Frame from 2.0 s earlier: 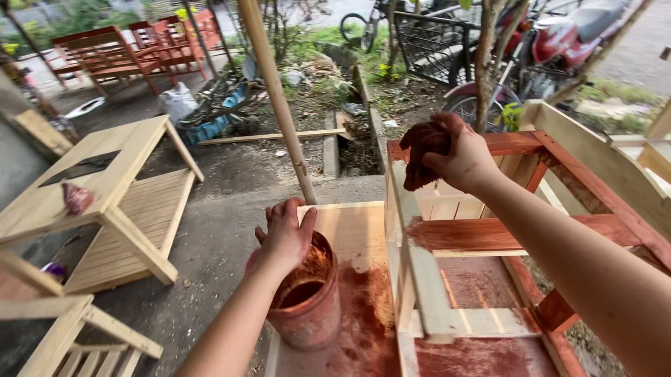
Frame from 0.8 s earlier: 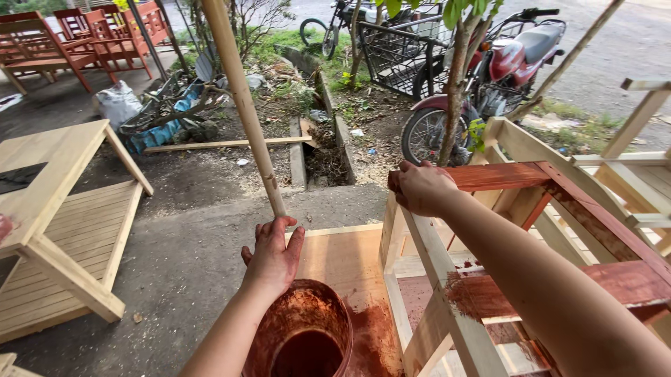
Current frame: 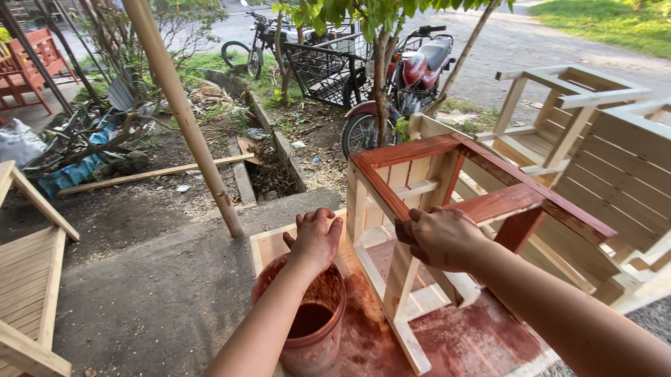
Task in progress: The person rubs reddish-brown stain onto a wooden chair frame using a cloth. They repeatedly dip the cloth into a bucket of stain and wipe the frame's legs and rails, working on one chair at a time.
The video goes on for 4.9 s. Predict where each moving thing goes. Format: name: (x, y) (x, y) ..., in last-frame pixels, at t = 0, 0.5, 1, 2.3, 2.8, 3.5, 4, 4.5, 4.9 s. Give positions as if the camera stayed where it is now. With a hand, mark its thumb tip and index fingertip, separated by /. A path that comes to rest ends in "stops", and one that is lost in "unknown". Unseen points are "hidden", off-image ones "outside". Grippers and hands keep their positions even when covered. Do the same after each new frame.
stain-soaked reddish-brown cloth: (405, 232) (417, 262) (418, 295) (334, 327) (400, 247) (348, 291) (339, 294) (346, 300) (414, 175)
left hand: (339, 222)/(330, 219) (347, 219)/(336, 217) (284, 243)/(266, 234) (308, 282)/(308, 275) (330, 241)/(333, 239) (340, 250)/(369, 255) (331, 263)/(347, 269) (339, 233)/(335, 249) (340, 281)/(329, 273)
right hand: (412, 246)/(421, 237) (432, 273)/(432, 260) (405, 291)/(416, 289) (341, 336)/(332, 330) (400, 222)/(383, 224) (353, 262)/(349, 245) (338, 269)/(346, 251) (342, 259)/(333, 255) (402, 156)/(401, 152)

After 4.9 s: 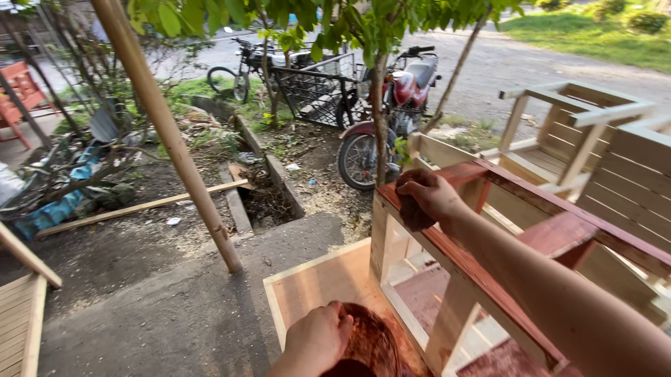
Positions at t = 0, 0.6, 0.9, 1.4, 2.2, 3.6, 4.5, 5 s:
stain-soaked reddish-brown cloth: (414, 204) (377, 197) (390, 203) (454, 253) (580, 312) (375, 211) (408, 249) (447, 275)
left hand: (349, 318)/(337, 310) (317, 323)/(314, 323) (320, 324)/(316, 323) (349, 314)/(344, 311) (389, 301)/(383, 290) (360, 220)/(359, 227) (367, 206)/(366, 211) (385, 216)/(378, 213)
right hand: (401, 186)/(399, 182) (376, 227)/(372, 194) (389, 213)/(388, 200) (448, 261)/(460, 249) (543, 288)/(533, 276) (364, 222)/(367, 207) (403, 248)/(407, 239) (446, 275)/(447, 261)

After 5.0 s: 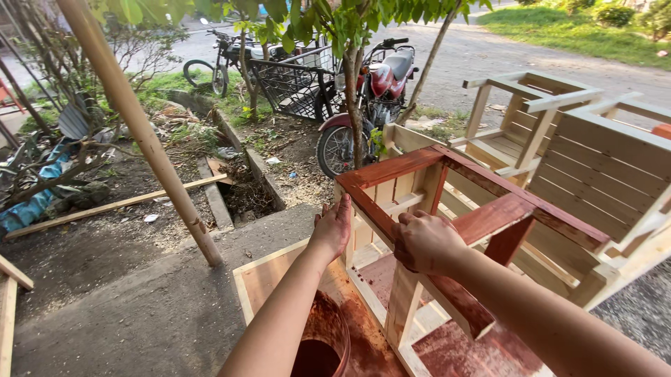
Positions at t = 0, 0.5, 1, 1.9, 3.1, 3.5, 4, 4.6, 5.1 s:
stain-soaked reddish-brown cloth: (404, 249) (443, 268) (484, 299) (486, 222) (403, 217) (449, 201) (472, 187) (432, 197) (442, 164)
left hand: (348, 199)/(345, 197) (358, 204)/(354, 202) (368, 214)/(364, 209) (360, 220)/(361, 223) (301, 234)/(306, 243) (296, 236)/(299, 247) (305, 231)/(314, 241) (308, 219)/(326, 229) (300, 218)/(314, 227)
right hand: (402, 249)/(405, 237) (457, 263)/(457, 264) (478, 294)/(486, 285) (466, 201)/(485, 194) (396, 213)/(401, 204) (440, 198)/(451, 194) (470, 174)/(480, 181) (425, 178)/(425, 184) (434, 161)/(435, 140)

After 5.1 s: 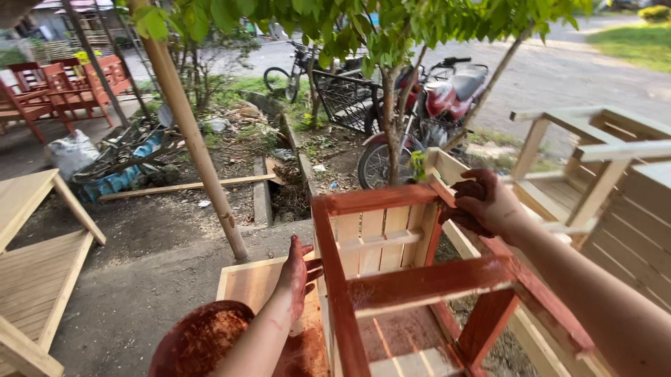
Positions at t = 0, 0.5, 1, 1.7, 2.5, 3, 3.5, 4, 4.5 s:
stain-soaked reddish-brown cloth: (468, 207) (341, 191) (313, 209) (390, 198) (436, 217) (493, 256) (550, 296) (565, 236) (387, 205)
left hand: (296, 238)/(316, 248) (273, 241)/(294, 252) (266, 246)/(289, 254) (245, 254)/(265, 264) (245, 258)/(271, 267) (268, 262)/(291, 270) (283, 253)/(303, 260) (283, 244)/(300, 251) (251, 257)/(273, 263)
right hand: (457, 202)/(464, 178) (333, 184)/(330, 171) (304, 211)/(313, 206) (391, 201)/(391, 193) (433, 215)/(442, 211) (491, 259)/(493, 247) (541, 290)/(556, 289) (560, 196)/(548, 202) (379, 219)/(366, 202)

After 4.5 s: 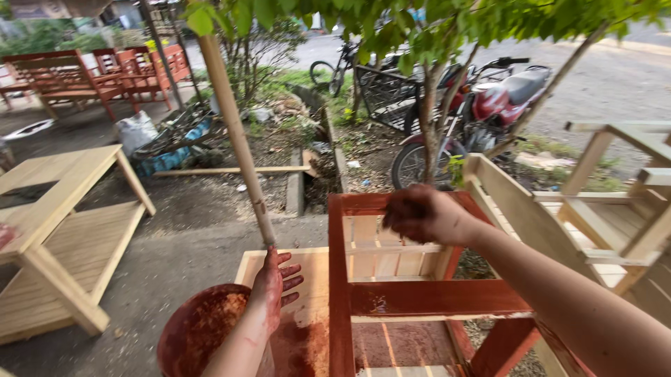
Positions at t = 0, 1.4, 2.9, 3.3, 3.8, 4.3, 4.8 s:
stain-soaked reddish-brown cloth: (407, 214) (381, 208) (434, 204) (357, 206) (324, 219) (330, 271) (350, 338)
left hand: (270, 249)/(291, 257) (240, 264)/(268, 271) (244, 259)/(272, 268) (236, 260)/(266, 268) (221, 265)/(253, 272) (229, 263)/(263, 269) (256, 264)/(290, 276)
right hand: (396, 227)/(386, 208) (384, 222)/(367, 199) (425, 208)/(432, 201) (356, 210)/(361, 204) (319, 220)/(328, 219) (326, 275)/(334, 268) (342, 339)/(354, 330)

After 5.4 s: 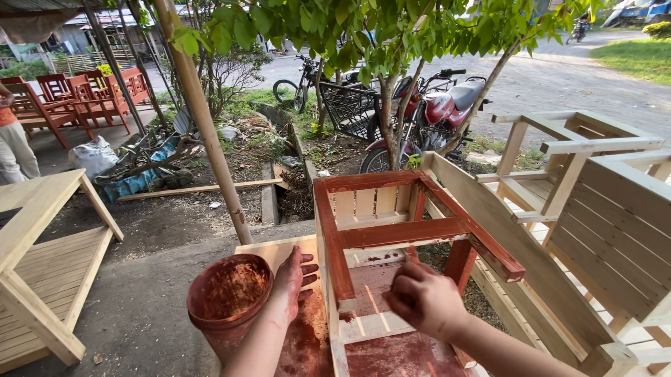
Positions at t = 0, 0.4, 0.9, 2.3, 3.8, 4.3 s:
stain-soaked reddish-brown cloth: (405, 298) (431, 296) (444, 262) (444, 258) (345, 290) (379, 324)
left hand: (297, 247)/(314, 258) (305, 259)/(316, 260) (305, 272)/(308, 244) (303, 257)/(305, 255) (295, 265)/(299, 257) (367, 271)/(363, 246)
right hand: (387, 296)/(401, 298) (429, 265)/(423, 276) (456, 246)/(467, 250) (456, 246)/(469, 255) (344, 267)/(337, 267) (376, 272)/(372, 270)

